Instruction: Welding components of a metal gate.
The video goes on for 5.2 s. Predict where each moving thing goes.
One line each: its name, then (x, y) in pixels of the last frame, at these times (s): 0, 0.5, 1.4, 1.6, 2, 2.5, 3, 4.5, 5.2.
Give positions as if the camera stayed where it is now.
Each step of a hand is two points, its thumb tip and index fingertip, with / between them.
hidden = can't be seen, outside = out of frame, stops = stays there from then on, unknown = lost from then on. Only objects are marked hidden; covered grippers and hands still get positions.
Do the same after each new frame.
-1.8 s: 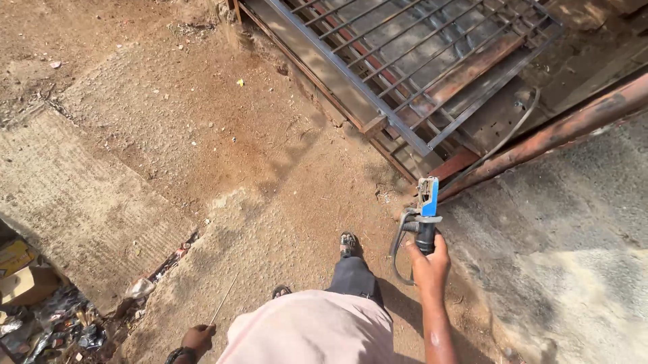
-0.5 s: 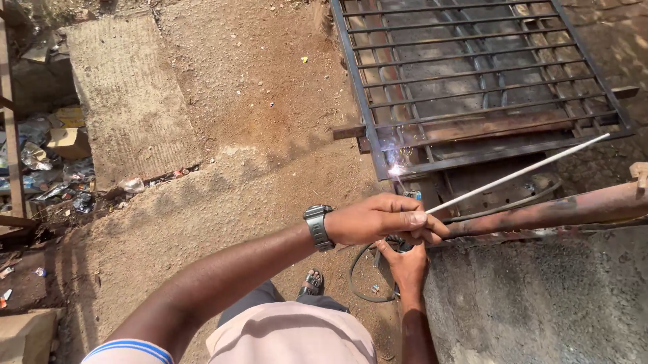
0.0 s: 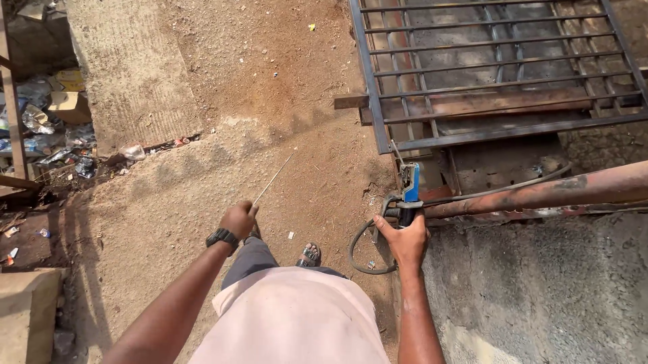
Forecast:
blue and black electrode holder with cable: (409, 200) (407, 201) (403, 202) (402, 203) (402, 204) (402, 202) (406, 203) (396, 202) (404, 206)
long gray welding rod: (270, 183) (209, 266) (212, 267) (214, 261) (216, 262) (217, 263) (215, 262) (217, 262) (213, 265)
left hand: (256, 207)/(255, 210) (202, 285)/(201, 294) (206, 284)/(202, 292) (208, 280)/(206, 288) (211, 281)/(208, 288) (209, 282)/(207, 291) (207, 282)/(205, 293) (209, 281)/(208, 291) (206, 285)/(204, 295)

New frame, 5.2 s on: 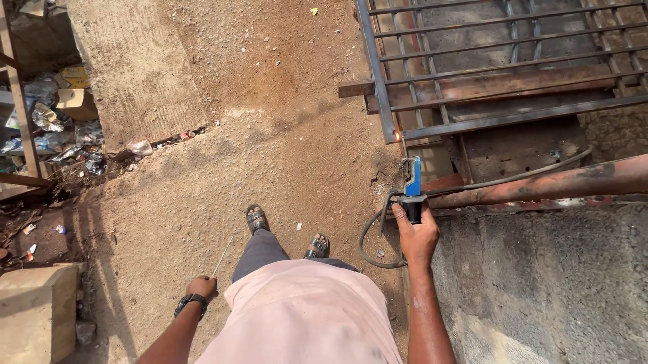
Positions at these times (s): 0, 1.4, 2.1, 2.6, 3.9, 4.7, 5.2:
blue and black electrode holder with cable: (412, 194) (408, 193) (412, 198) (409, 195) (431, 198) (360, 134) (359, 104)
long gray welding rod: (222, 257) (224, 258) (225, 256) (225, 258) (224, 256) (221, 256) (214, 271)
left hand: (216, 277)/(214, 286) (218, 276)/(217, 285) (219, 277)/(215, 282) (218, 278)/(216, 286) (218, 275)/(215, 284) (217, 277)/(216, 286) (210, 290)/(211, 299)
right hand: (395, 206)/(410, 198) (392, 205)/(406, 197) (396, 208)/(408, 201) (392, 207)/(404, 200) (412, 204)/(415, 200) (354, 153)/(363, 138) (352, 116)/(374, 100)

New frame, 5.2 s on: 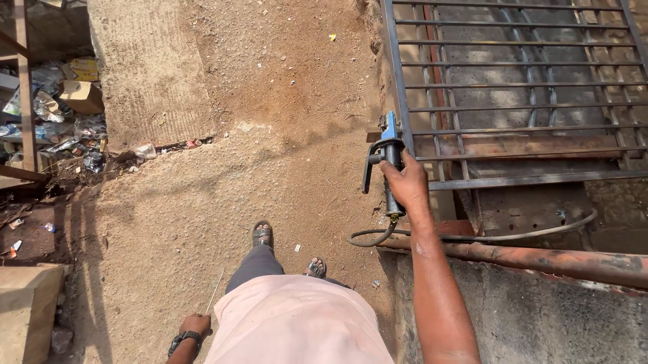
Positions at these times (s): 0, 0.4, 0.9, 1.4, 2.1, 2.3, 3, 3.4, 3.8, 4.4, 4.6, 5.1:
long gray welding rod: (215, 291) (200, 249) (199, 225) (194, 209) stops
left hand: (209, 311)/(209, 321) (195, 266)/(195, 275) (190, 240)/(188, 249) (184, 225)/(183, 235) stops
right hand: (383, 163)/(404, 149) (376, 162)/(405, 149) (373, 155)/(400, 148) (373, 158)/(403, 151) (371, 150)/(395, 144) (374, 148)/(393, 143) (371, 149)/(395, 143) (372, 152)/(402, 146) stops

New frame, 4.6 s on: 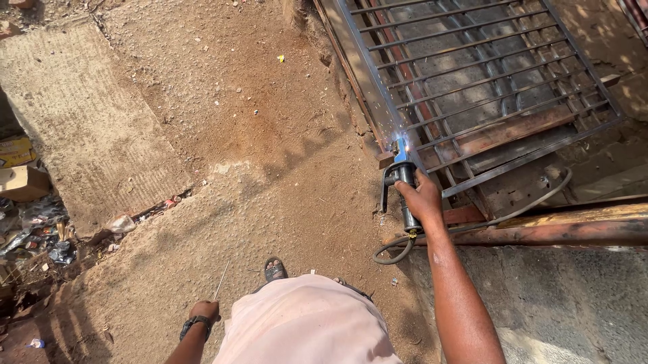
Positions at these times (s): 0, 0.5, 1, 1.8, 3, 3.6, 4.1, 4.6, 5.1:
blue and black electrode holder with cable: (404, 173) (405, 173) (395, 191) (414, 191) (420, 188) (421, 186) (423, 183) (425, 182) (429, 181)
long gray welding rod: (220, 283) (219, 279) (217, 285) (230, 302) (232, 299) (233, 300) (234, 301) (233, 307) (237, 317)
left hand: (216, 301)/(217, 308) (214, 300)/(215, 308) (212, 305)/(213, 314) (229, 322)/(229, 331) (231, 318)/(234, 328) (234, 320)/(235, 330) (233, 323)/(234, 331) (232, 328)/(233, 336) (238, 339)/(239, 349)
right hand: (398, 184)/(420, 170) (400, 185)/(421, 171) (393, 214)/(414, 188) (411, 209)/(428, 188) (419, 205)/(432, 183) (421, 205)/(435, 180) (423, 204)/(437, 179) (430, 202)/(440, 175) (437, 200)/(443, 170)

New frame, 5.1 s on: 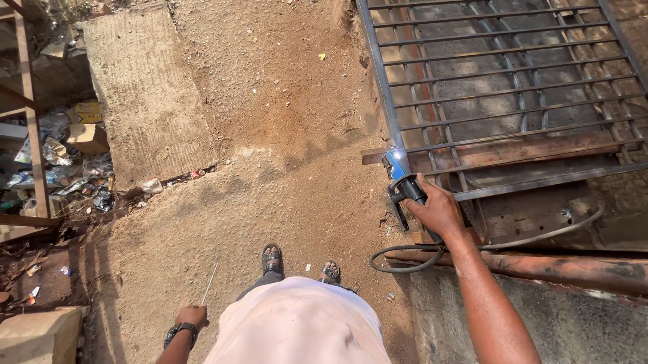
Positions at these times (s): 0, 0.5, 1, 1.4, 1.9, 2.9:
long gray welding rod: (210, 284) (215, 294) (229, 295) (237, 308) stops
left hand: (205, 304)/(205, 313) (212, 313)/(212, 323) (227, 316)/(227, 325) (236, 330)/(238, 339) stops
right hand: (406, 203)/(421, 173) (411, 204)/(423, 171) (417, 202)/(425, 170) stops

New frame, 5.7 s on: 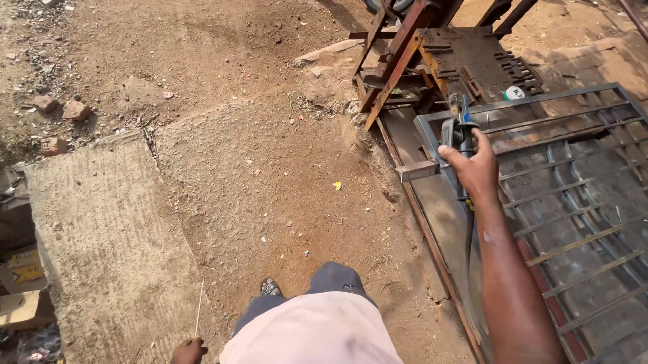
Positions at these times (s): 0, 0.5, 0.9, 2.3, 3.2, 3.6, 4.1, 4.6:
blue and black electrode holder with cable: (463, 131) (440, 131) (437, 133) (435, 136) (440, 130) (434, 132) stops
long gray welding rod: (199, 310) (188, 298) (202, 289) (206, 294) stops
left hand: (200, 330)/(201, 336) (186, 318)/(185, 326) (197, 312)/(191, 318) (202, 313)/(195, 323) (202, 311)/(196, 318) stops
right hand: (446, 147)/(468, 130) (417, 161)/(449, 130) (414, 165)/(446, 133) (415, 168)/(445, 138) (420, 160)/(448, 132) (414, 165)/(443, 134) stops

